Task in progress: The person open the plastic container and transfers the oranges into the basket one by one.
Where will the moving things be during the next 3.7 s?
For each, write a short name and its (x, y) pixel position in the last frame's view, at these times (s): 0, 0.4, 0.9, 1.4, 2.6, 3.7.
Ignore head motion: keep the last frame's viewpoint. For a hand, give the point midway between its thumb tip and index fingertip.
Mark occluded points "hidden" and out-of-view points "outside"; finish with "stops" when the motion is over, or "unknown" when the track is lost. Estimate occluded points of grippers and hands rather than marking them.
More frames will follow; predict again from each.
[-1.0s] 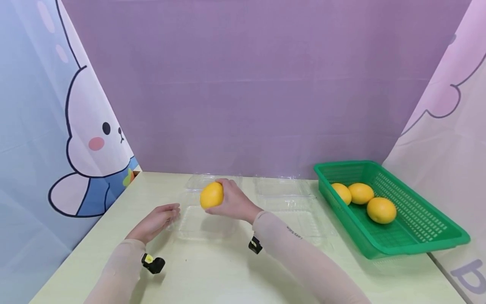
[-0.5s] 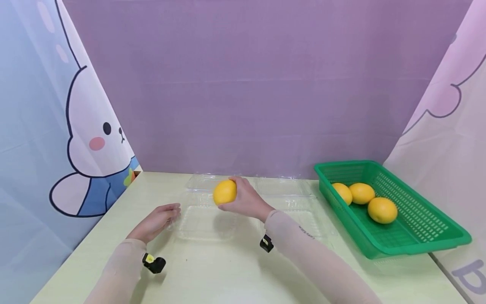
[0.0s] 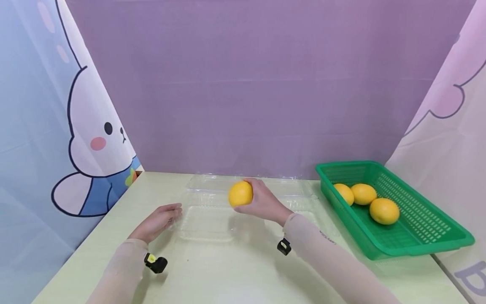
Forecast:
yellow-orange round fruit: (241, 194) (255, 192) (272, 186) (290, 184) (338, 178) (356, 190)
right hand: (238, 194) (252, 192) (268, 186) (287, 183) (337, 176) (355, 186)

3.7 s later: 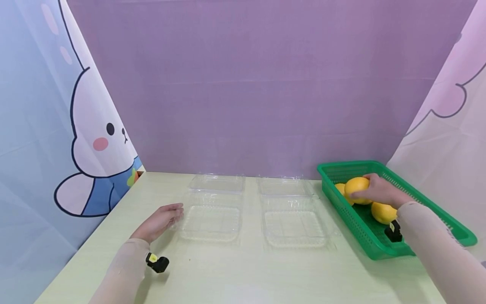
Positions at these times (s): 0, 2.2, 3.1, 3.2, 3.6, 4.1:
yellow-orange round fruit: (358, 190) hidden (365, 214) stops

